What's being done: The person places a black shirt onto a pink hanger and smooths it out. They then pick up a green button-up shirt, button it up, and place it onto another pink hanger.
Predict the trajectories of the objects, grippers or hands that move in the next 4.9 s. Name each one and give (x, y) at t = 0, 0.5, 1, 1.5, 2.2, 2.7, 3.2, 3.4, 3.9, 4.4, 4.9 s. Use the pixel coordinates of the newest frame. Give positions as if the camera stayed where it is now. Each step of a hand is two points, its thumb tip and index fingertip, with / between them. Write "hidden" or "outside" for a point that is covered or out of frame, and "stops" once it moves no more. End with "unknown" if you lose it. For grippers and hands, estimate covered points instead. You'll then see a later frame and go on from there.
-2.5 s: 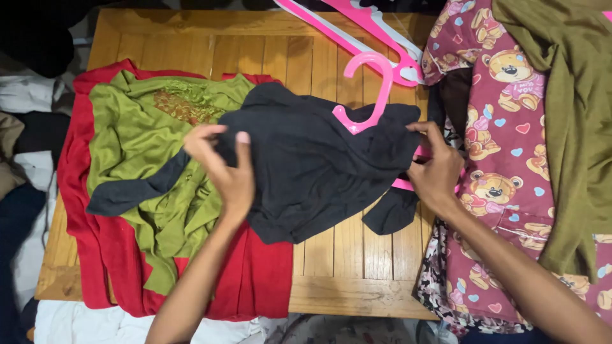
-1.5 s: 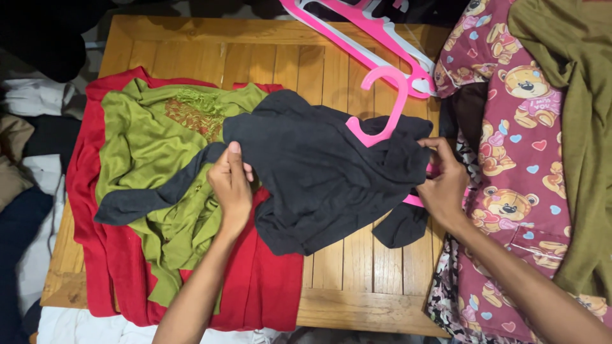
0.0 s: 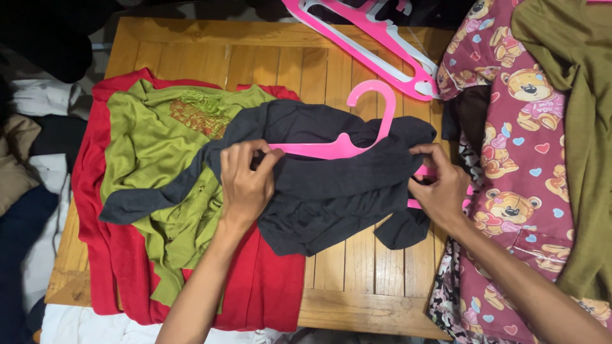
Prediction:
black long-sleeved shirt: (335, 186) (334, 187) (335, 186) (339, 185) (328, 188) (333, 192) (335, 192) (333, 193) (332, 190) (336, 193) (336, 199)
pink plastic hanger: (356, 151) (355, 153) (356, 150) (356, 151) (364, 150) (362, 153) (357, 157) (354, 158) (340, 150) (339, 161) (343, 172)
left hand: (266, 156)/(280, 155) (263, 156)/(273, 149) (279, 166)/(292, 166) (310, 191)/(322, 177) (196, 139)/(205, 147) (238, 161)/(228, 135) (282, 166)/(273, 157) (283, 170)/(270, 160) (258, 158)/(247, 151) (265, 164)/(256, 155) (273, 169)/(263, 163)
right hand: (402, 174)/(411, 154) (399, 175)/(409, 156) (403, 174)/(413, 155) (410, 172)/(415, 155) (408, 164)/(425, 151) (407, 164)/(422, 152) (406, 166)/(419, 154) (415, 158)/(419, 154) (452, 143)/(449, 142) (420, 160)/(432, 162) (405, 174)/(409, 165)

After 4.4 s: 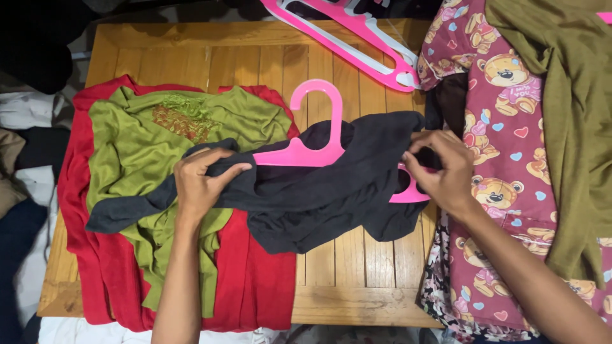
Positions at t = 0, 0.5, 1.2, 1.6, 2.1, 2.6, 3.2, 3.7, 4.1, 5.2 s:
black long-sleeved shirt: (320, 189) (321, 195) (334, 181) (348, 176) (343, 178) (342, 178) (342, 175) (345, 175) (344, 177) (351, 178)
pink plastic hanger: (321, 157) (326, 168) (309, 144) (305, 139) (295, 136) (299, 140) (292, 127) (297, 131) (298, 124) (292, 119)
left hand: (248, 164)/(238, 156) (257, 169)/(246, 163) (235, 159)/(224, 152) (226, 154)/(215, 153) (223, 157)/(215, 151) (227, 158)/(217, 151) (222, 154)/(214, 149) (226, 155)/(218, 149) (226, 152)/(215, 146) (214, 150)/(203, 151)
right hand: (403, 151)/(414, 152) (389, 166)/(392, 157) (485, 129)/(467, 134) (529, 124)/(521, 128) (438, 132)/(434, 131) (458, 130)/(448, 135) (435, 135)/(450, 118) (468, 128)/(458, 139) (492, 155)/(476, 155) (438, 133)/(444, 119)

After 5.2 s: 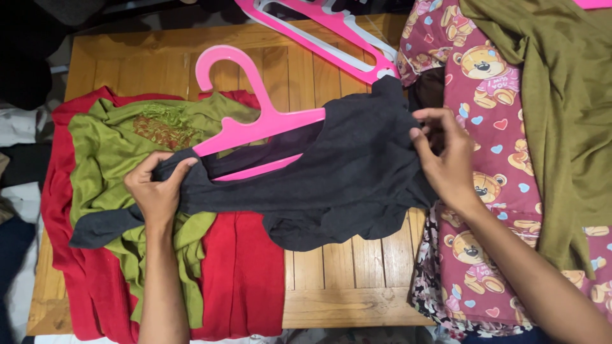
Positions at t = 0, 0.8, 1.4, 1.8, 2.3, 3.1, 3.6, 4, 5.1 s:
black long-sleeved shirt: (330, 180) (328, 174) (331, 180) (335, 184) (339, 185) (339, 187) (342, 189) (342, 186) (321, 187)
pink plastic hanger: (270, 122) (267, 120) (271, 126) (276, 132) (278, 134) (276, 128) (283, 126) (258, 102) (300, 143)
left hand: (192, 158)/(180, 160) (194, 155)/(181, 161) (196, 161)/(185, 162) (203, 164)/(192, 162) (205, 165)/(196, 165) (203, 164)/(196, 167) (213, 161)/(206, 164) (198, 152)/(190, 156) (214, 175)/(201, 176)
right hand: (414, 130)/(419, 116) (488, 114)/(476, 116) (410, 108)/(403, 131) (415, 130)/(425, 89) (446, 125)/(454, 79) (423, 136)/(466, 90) (401, 152)/(452, 90) (402, 166)/(441, 100) (394, 137)/(413, 102)

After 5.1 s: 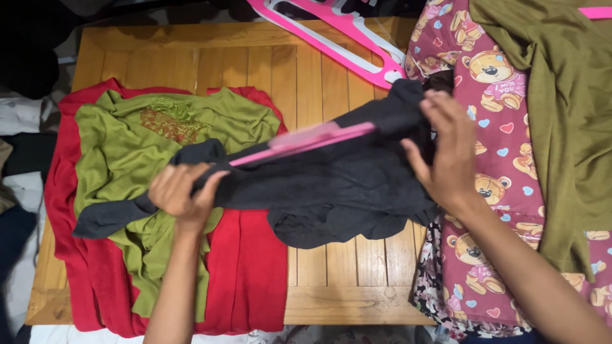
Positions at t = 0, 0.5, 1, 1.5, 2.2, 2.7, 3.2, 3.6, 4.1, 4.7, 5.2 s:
black long-sleeved shirt: (330, 183) (323, 188) (312, 187) (313, 188) (312, 191) (313, 202) (321, 172) (283, 131) (269, 140) (270, 143) (277, 152)
pink plastic hanger: (311, 140) (342, 145) (353, 141) (354, 143) (353, 149) (349, 157) (294, 130) (106, 42) (162, 40) (158, 46) (215, 46)
left hand: (224, 168)/(210, 169) (223, 198)/(221, 190) (170, 167)/(184, 162) (171, 148)/(175, 162) (233, 181)/(225, 165) (232, 185)/(232, 172) (177, 166)/(192, 161) (112, 155)/(116, 162) (138, 145)/(140, 150) (135, 146)/(141, 166) (158, 147)/(161, 147)
right hand: (404, 137)/(425, 102) (399, 143)/(400, 138) (410, 135)/(416, 133) (410, 134)/(413, 131) (408, 136)/(410, 136) (401, 142)/(402, 142) (431, 126)/(442, 89) (395, 152)/(389, 148) (387, 210)/(395, 195) (426, 132)/(427, 134) (374, 183)/(362, 162)

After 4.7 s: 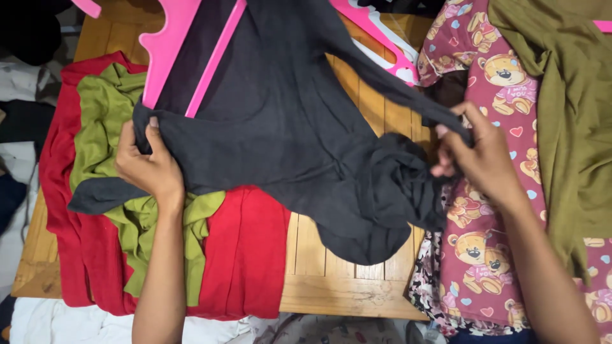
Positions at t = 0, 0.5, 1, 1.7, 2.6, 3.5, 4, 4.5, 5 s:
black long-sleeved shirt: (287, 129) (294, 139) (320, 138) (339, 148) (336, 165) (346, 177) (351, 187) (287, 124) (283, 128)
pink plastic hanger: (180, 19) (240, 24) (357, 159) (415, 77) (371, 107) (359, 158) (347, 148) (190, 24) (178, 24)
left hand: (148, 121)/(151, 142) (173, 123)/(175, 123) (240, 166)/(243, 170) (181, 150)/(164, 130) (313, 199)/(309, 200) (235, 164)/(243, 146) (228, 152)/(238, 153) (162, 130)/(166, 136) (157, 127)/(161, 139)
right hand: (443, 131)/(444, 133) (388, 177)/(378, 155) (395, 152)/(395, 144) (444, 121)/(442, 124) (420, 136)/(418, 128) (417, 149)/(411, 145) (412, 152)/(446, 135) (360, 210)/(368, 197) (457, 156)/(432, 149)

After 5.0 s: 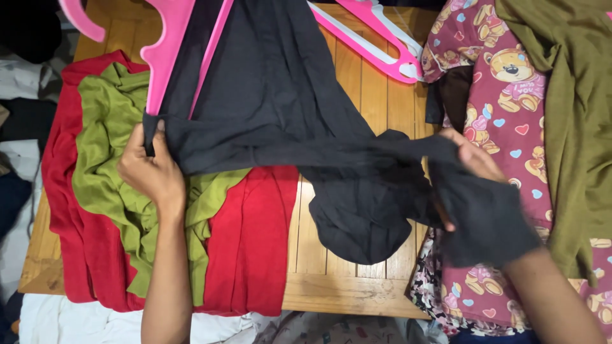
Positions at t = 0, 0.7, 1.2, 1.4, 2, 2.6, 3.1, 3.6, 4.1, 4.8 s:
black long-sleeved shirt: (282, 124) (279, 122) (280, 123) (278, 127) (275, 141) (270, 147) (275, 148) (274, 140) (282, 143) (440, 209)
pink plastic hanger: (175, 19) (172, 15) (166, 9) (175, 12) (160, 12) (184, 13) (186, 37) (186, 10) (197, 23) (417, 2)
left hand: (156, 124)/(161, 136) (150, 124)/(155, 138) (142, 121)/(147, 151) (147, 125)/(154, 135) (137, 126)/(144, 146) (141, 133)/(144, 134) (137, 137)/(147, 138) (133, 132)/(141, 138) (128, 139)/(138, 141) (175, 120)/(185, 126)
right hand: (459, 153)/(434, 146) (394, 198)/(388, 177) (438, 157)/(428, 158) (386, 195)/(363, 174) (417, 281)/(396, 227) (316, 264)/(365, 209) (321, 236)/(360, 195) (377, 226)/(413, 188) (373, 233)/(408, 194) (572, 287)/outside

